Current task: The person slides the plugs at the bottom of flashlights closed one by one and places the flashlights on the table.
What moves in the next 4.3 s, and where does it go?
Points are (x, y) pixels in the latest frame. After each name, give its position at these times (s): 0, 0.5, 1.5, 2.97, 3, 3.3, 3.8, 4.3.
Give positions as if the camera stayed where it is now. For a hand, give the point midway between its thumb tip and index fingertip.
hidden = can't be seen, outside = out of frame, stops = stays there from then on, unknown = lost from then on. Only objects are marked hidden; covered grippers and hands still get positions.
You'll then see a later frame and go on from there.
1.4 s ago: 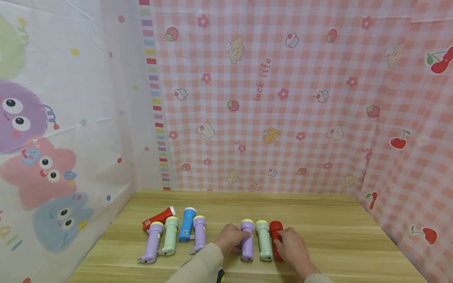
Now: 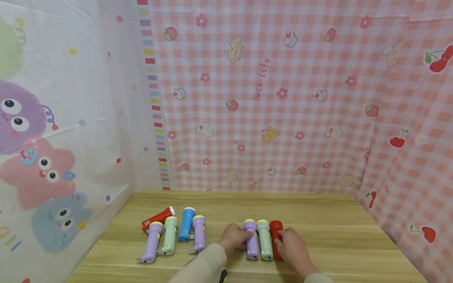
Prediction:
left hand: (248, 231) (248, 232) (246, 234) (243, 231) (243, 230) (242, 230) (237, 227) (229, 222)

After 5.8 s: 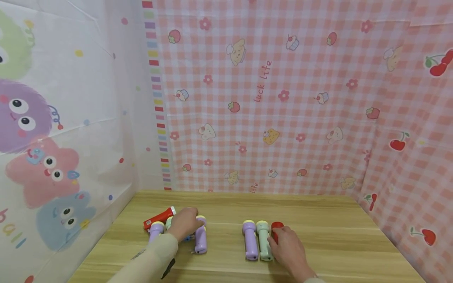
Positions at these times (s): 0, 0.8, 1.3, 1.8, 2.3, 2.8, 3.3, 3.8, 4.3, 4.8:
left hand: (200, 218) (177, 214) (160, 220) (154, 227) (152, 233) (155, 233) (160, 232) (163, 232) (161, 231) (159, 230)

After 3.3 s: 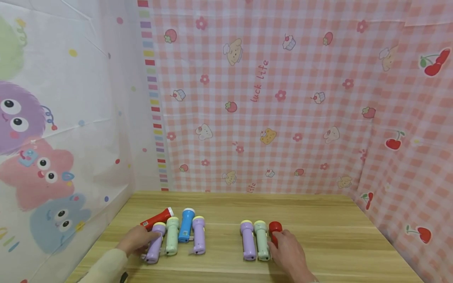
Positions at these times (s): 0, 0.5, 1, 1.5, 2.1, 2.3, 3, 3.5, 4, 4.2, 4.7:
purple flashlight with yellow rim: (156, 243) (157, 242) (155, 243) (152, 242) (157, 233) (159, 231) (167, 223) (185, 221) (192, 221) (193, 220) (203, 222)
left hand: (157, 234) (160, 233) (158, 232) (156, 231) (160, 224) (162, 223) (170, 215) (187, 212) (194, 212) (195, 212) (203, 213)

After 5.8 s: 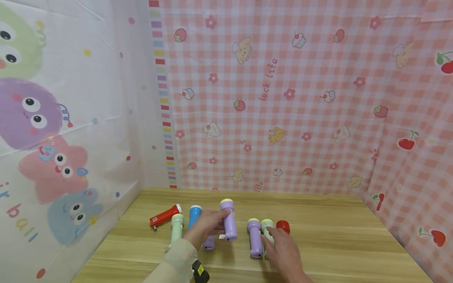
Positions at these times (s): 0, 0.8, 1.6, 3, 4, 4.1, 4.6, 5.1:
purple flashlight with yellow rim: (229, 220) (238, 223) (242, 224) stops
left hand: (228, 211) (237, 214) (241, 216) stops
right hand: (261, 229) (246, 228) (240, 230) stops

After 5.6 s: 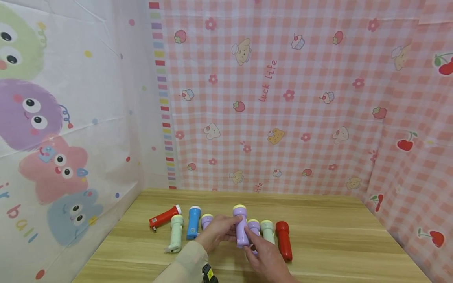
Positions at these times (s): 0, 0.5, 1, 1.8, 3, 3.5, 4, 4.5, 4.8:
purple flashlight with yellow rim: (241, 226) (239, 225) (238, 226) (238, 229) (238, 233) stops
left hand: (240, 218) (238, 217) (236, 217) (237, 219) (238, 224) stops
right hand: (243, 233) (245, 235) (248, 234) (254, 232) (267, 229) (272, 229) (276, 230) stops

